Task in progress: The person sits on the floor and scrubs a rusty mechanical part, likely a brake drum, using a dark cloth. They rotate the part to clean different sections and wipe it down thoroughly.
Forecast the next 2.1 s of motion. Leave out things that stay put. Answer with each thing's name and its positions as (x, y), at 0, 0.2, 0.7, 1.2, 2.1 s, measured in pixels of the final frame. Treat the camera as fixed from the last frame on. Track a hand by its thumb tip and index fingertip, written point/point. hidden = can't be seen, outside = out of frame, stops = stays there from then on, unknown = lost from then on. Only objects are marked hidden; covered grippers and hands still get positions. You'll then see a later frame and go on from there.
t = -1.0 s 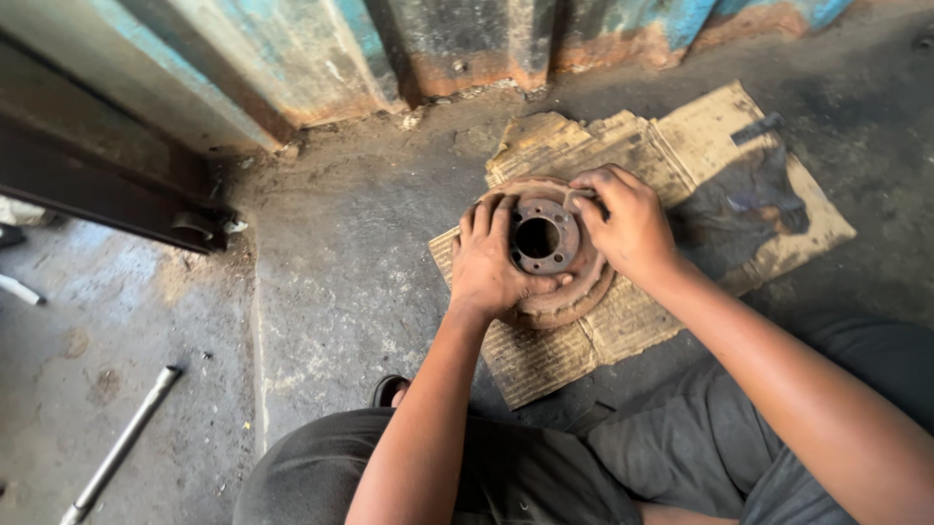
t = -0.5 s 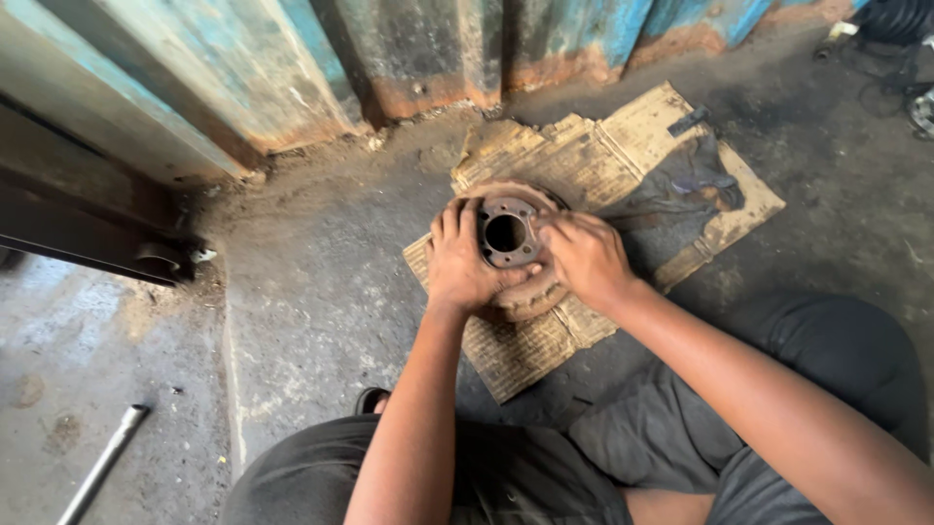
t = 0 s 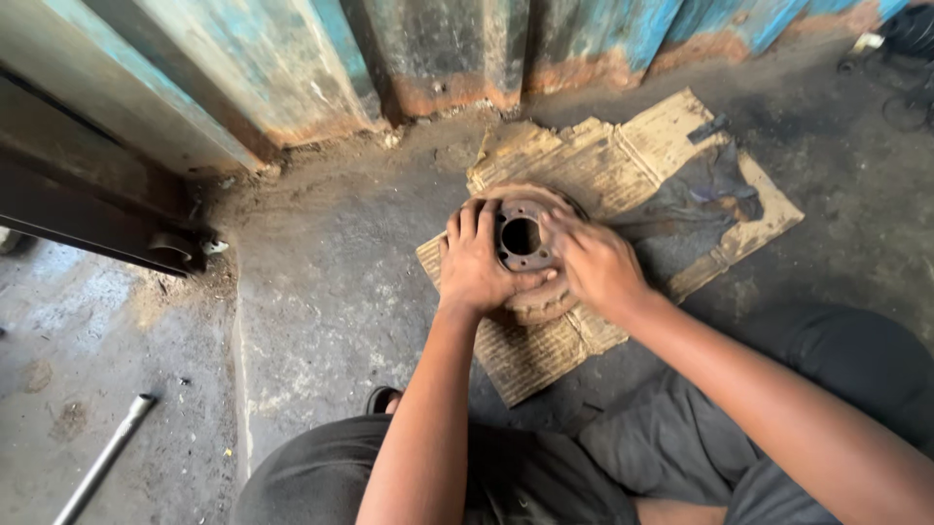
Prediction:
left hand: (548, 281)/(490, 199) (544, 280)/(492, 200) (530, 278)/(487, 200) stops
right hand: (566, 243)/(549, 220) (545, 301)/(544, 243) (519, 283)/(537, 209) (519, 279)/(539, 218) (508, 352)/(531, 258)

